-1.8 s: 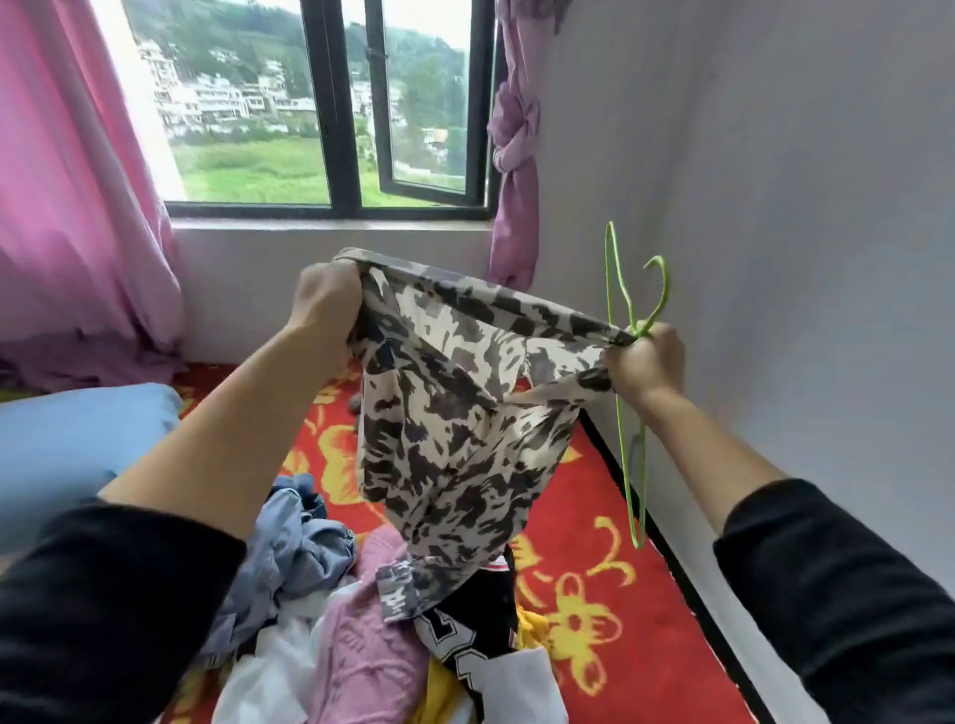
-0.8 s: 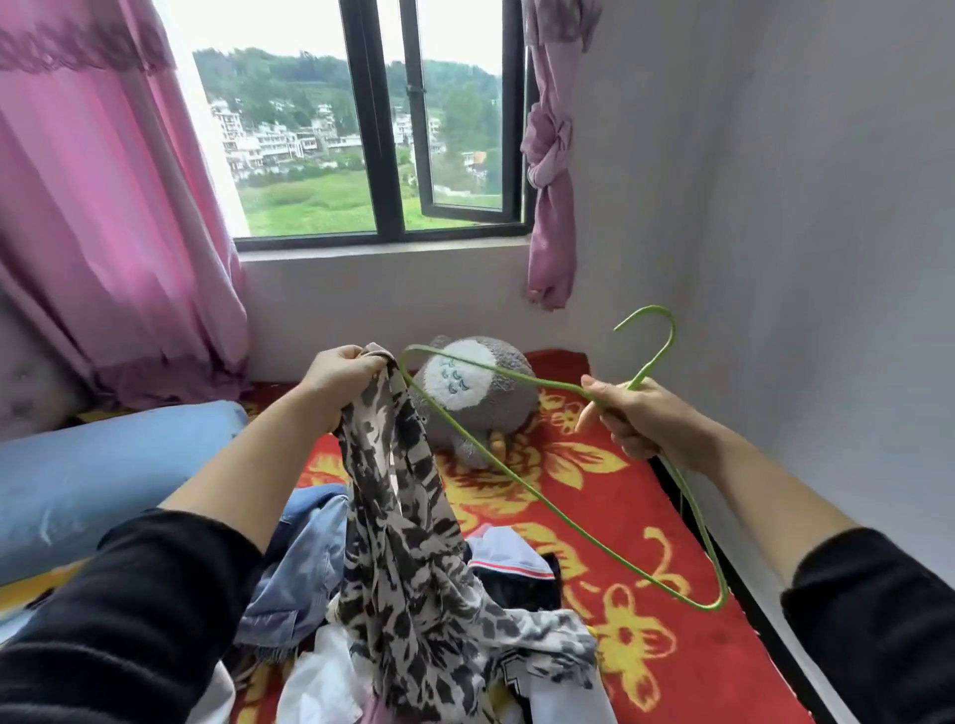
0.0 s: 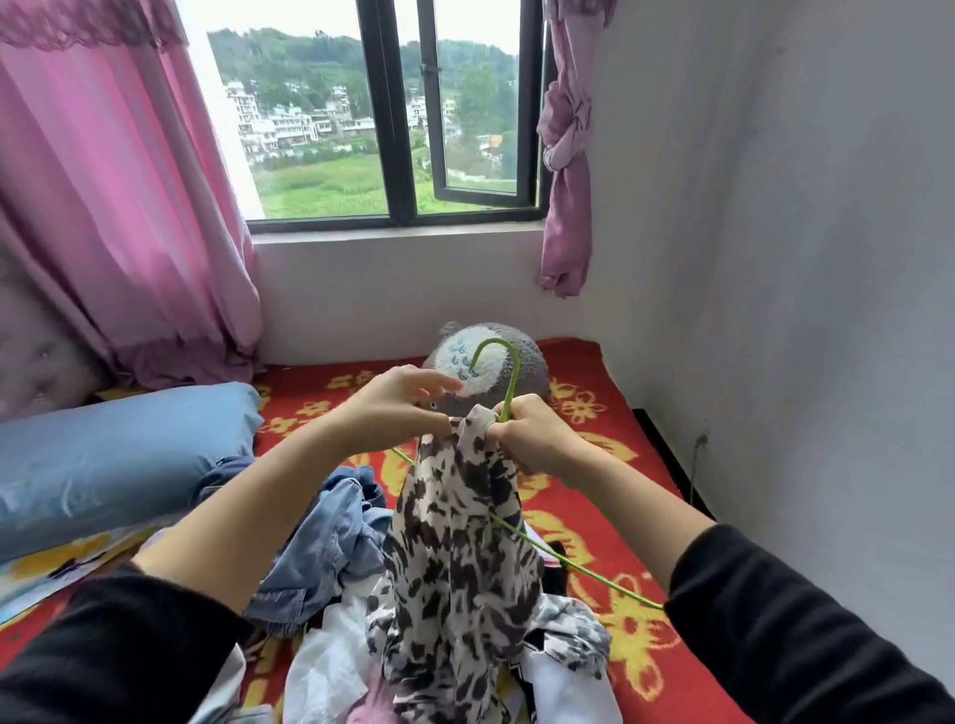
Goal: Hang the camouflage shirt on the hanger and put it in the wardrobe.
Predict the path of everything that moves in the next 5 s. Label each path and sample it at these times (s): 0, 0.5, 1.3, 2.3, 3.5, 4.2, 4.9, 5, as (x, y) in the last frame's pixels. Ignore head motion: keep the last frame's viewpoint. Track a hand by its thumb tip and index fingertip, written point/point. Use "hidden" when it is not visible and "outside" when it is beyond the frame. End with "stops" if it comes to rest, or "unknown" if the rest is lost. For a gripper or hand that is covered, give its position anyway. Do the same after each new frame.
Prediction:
camouflage shirt: (460, 575) (440, 569) (445, 563) (428, 511) (180, 575) hidden hidden hidden
green hanger: (515, 470) (486, 474) (408, 441) (377, 380) (183, 243) hidden hidden hidden
left hand: (454, 425)/(466, 392) (462, 425)/(423, 431) (384, 401)/(346, 423) (346, 344)/(326, 383) outside unknown
right hand: (484, 426)/(495, 436) (522, 485)/(505, 473) (575, 496)/(572, 492) (520, 369)/(519, 366) (296, 152)/(324, 195) unknown

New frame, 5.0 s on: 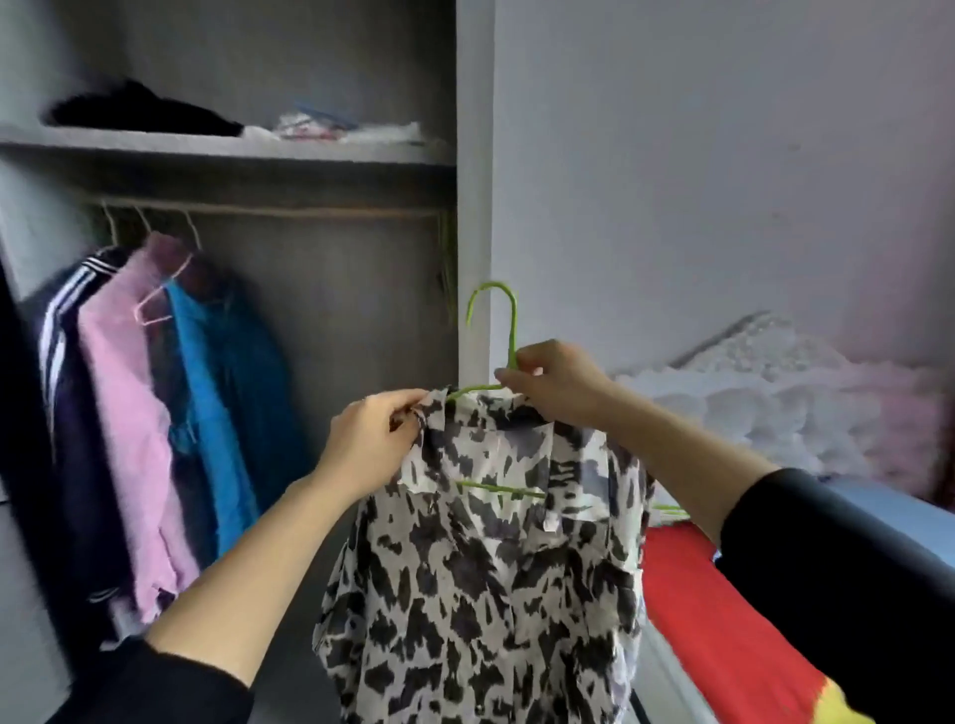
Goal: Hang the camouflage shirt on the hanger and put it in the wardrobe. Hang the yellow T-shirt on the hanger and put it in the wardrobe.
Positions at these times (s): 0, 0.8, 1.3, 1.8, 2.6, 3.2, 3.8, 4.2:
camouflage shirt: (492, 575) (318, 364) (244, 315) (212, 291) (235, 261) stops
green hanger: (507, 421) (311, 295) (254, 265) (222, 256) (228, 234) stops
pink hanger: (458, 275) (458, 275) (458, 275) (458, 275) (458, 275) (456, 296) (460, 294) (441, 288)
left hand: (416, 410)/(436, 391) (246, 324)/(245, 302) (207, 246)/(203, 220) (200, 229)/(197, 195) (254, 219)/(245, 190) (332, 219)/(340, 207) (332, 222)/(340, 206) (336, 218)/(341, 199)
right hand: (495, 369)/(524, 395) (320, 270)/(322, 279) (277, 237)/(278, 243) (246, 232)/(247, 229) (283, 249)/(290, 240) (418, 259)/(423, 244) (427, 253)/(437, 248) (397, 233)/(399, 244)

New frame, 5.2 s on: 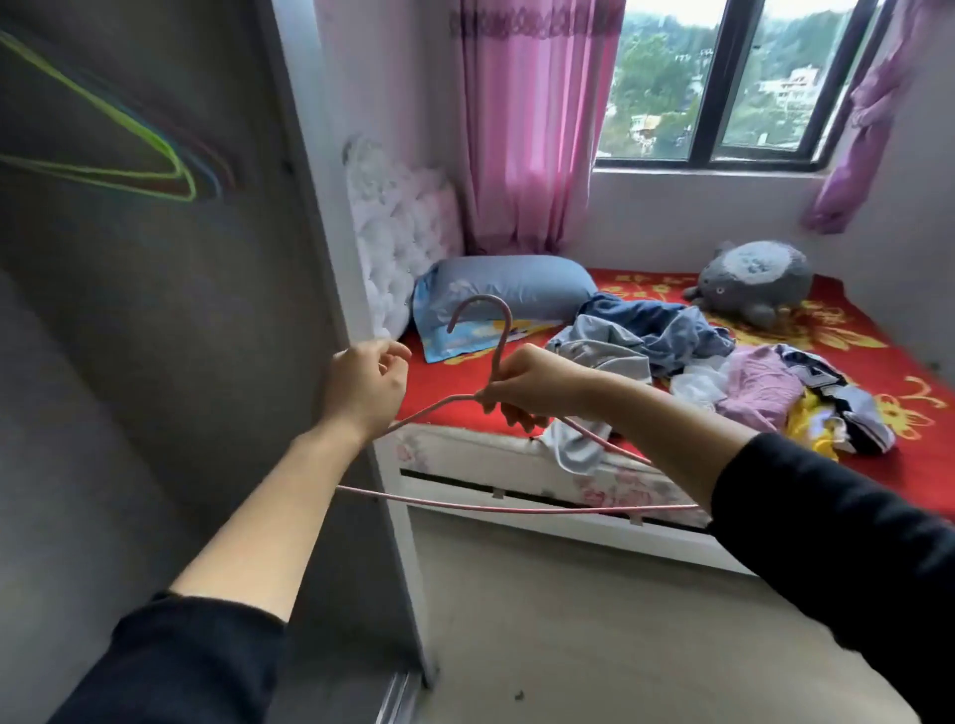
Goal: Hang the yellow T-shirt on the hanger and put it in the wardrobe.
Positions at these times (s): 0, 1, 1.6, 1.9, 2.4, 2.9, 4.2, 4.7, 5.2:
pink hanger: (500, 440) (899, 406) (933, 377) (924, 365) (881, 381) (890, 387) outside outside outside
yellow T-shirt with white collar: hidden (806, 435) (806, 435) (806, 435) (805, 431) (845, 396) (890, 249) (880, 274) (837, 297)
left hand: (394, 355)/(410, 354) (783, 372)/(786, 379) (824, 376)/(826, 383) (824, 398)/(823, 405) (823, 441)/(797, 438) (893, 402)/(884, 410) (905, 142)/(909, 145) (860, 197)/(863, 202) (832, 220)/(831, 229)
right hand: (483, 395)/(492, 412) (889, 387)/(906, 389) (928, 364)/(948, 368) (917, 361)/(930, 365) (885, 392)/(901, 392) (859, 394)/(878, 397) outside outside outside

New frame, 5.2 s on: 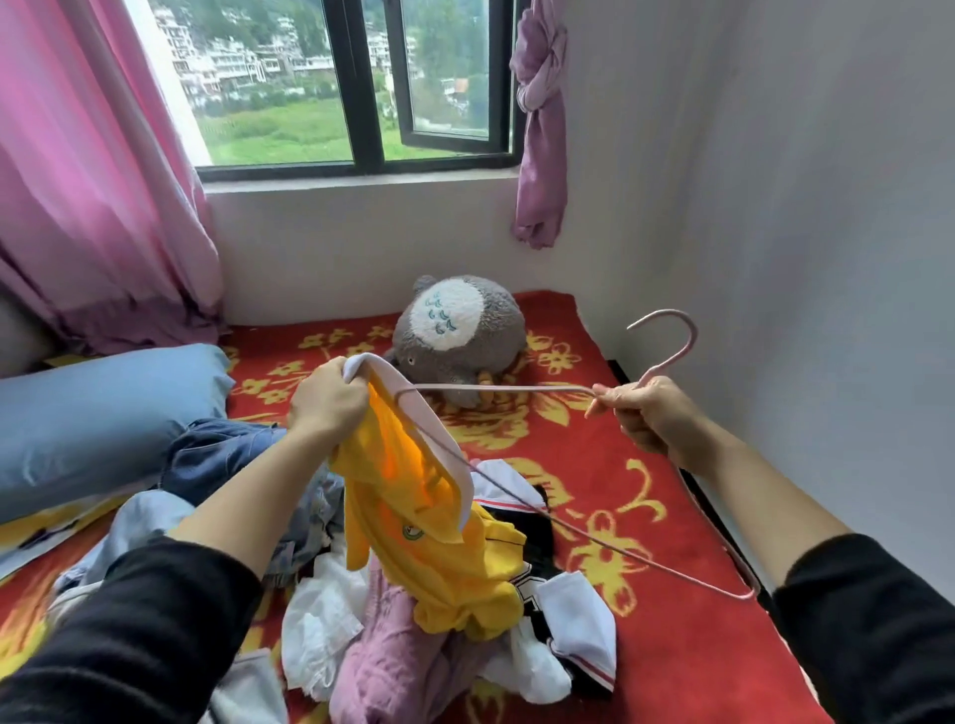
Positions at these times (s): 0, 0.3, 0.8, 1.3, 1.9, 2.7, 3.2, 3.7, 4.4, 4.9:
pink hanger: (597, 448) (517, 457) (470, 461) (461, 474) (408, 483) (365, 466) (277, 366) outside outside hidden
yellow T-shirt with white collar: (418, 508) (440, 516) (436, 522) (436, 535) (427, 541) (396, 545) (372, 473) (221, 476) outside hidden
left hand: (359, 361)/(361, 383) (422, 367)/(408, 398) (438, 447)/(433, 389) (473, 448)/(422, 444) (413, 441)/(350, 464) (367, 421)/(324, 459) (272, 331)/(244, 392) outside unknown
right hand: (595, 388)/(591, 417) (499, 408)/(501, 430) (470, 446)/(482, 440) (478, 497)/(510, 500) (533, 488)/(531, 484) (509, 466)/(510, 451) (456, 355)/(472, 333) (372, 249)/(351, 265) outside unknown

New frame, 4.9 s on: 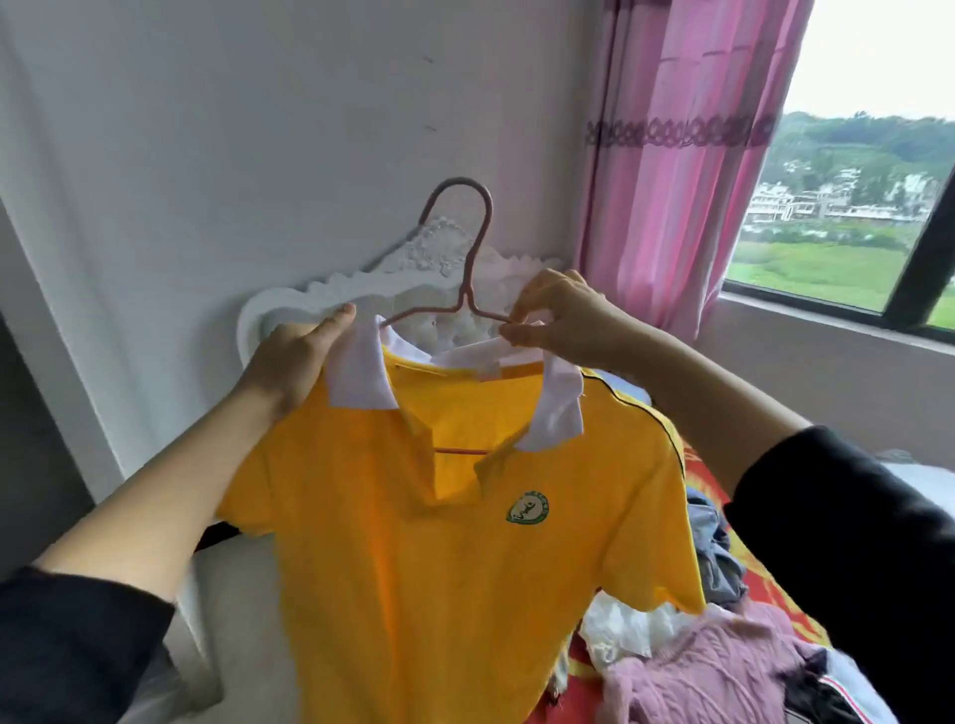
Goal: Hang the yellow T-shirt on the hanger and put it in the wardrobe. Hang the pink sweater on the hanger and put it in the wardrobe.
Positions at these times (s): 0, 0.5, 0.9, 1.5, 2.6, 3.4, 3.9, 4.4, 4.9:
pink hanger: (463, 351) (194, 303) outside outside outside outside outside stops
yellow T-shirt with white collar: (455, 515) outside outside outside outside outside outside stops
green hanger: hidden hidden hidden (8, 165) (8, 165) (8, 165) (8, 165) (18, 183) (27, 181)
left hand: (349, 300)/(352, 349) (15, 297)/(51, 296) outside outside outside outside outside outside outside
right hand: (495, 330)/(502, 331) (266, 270)/(283, 275) outside/(29, 310) outside outside outside outside outside outside

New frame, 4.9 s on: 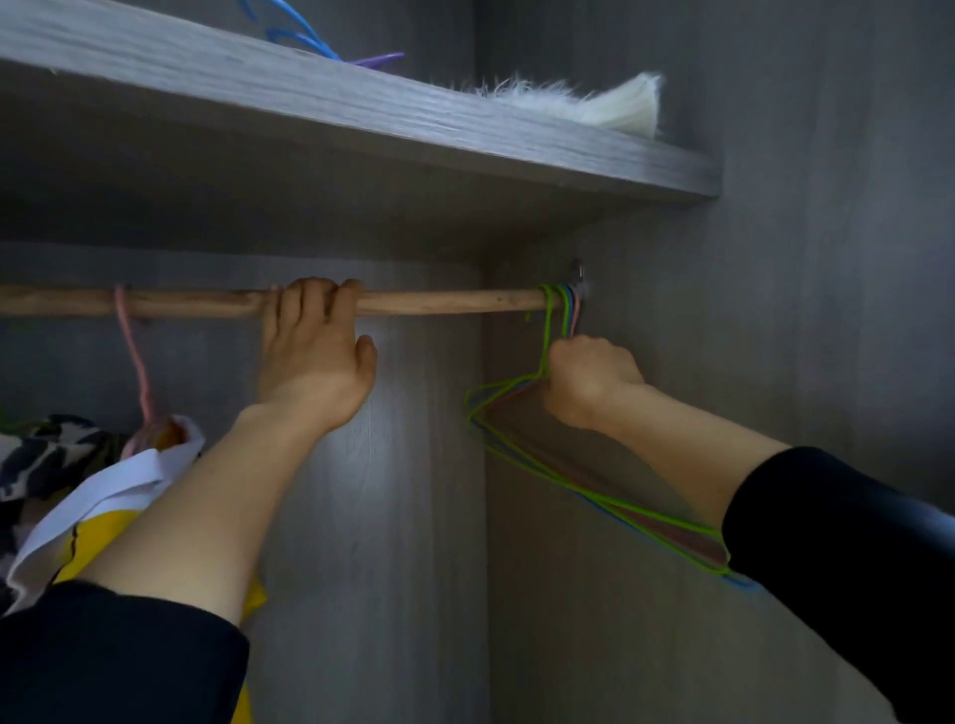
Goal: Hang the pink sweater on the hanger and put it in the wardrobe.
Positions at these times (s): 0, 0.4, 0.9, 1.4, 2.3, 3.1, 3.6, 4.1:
green hanger: (575, 433) (518, 398) (604, 602) outside hidden hidden hidden hidden
left hand: (364, 336)/(351, 279) (365, 343)/(351, 278) (437, 391)/(400, 325) outside unknown
right hand: (553, 380)/(557, 362) (486, 341)/(492, 367) (554, 514)/(564, 538) outside unknown

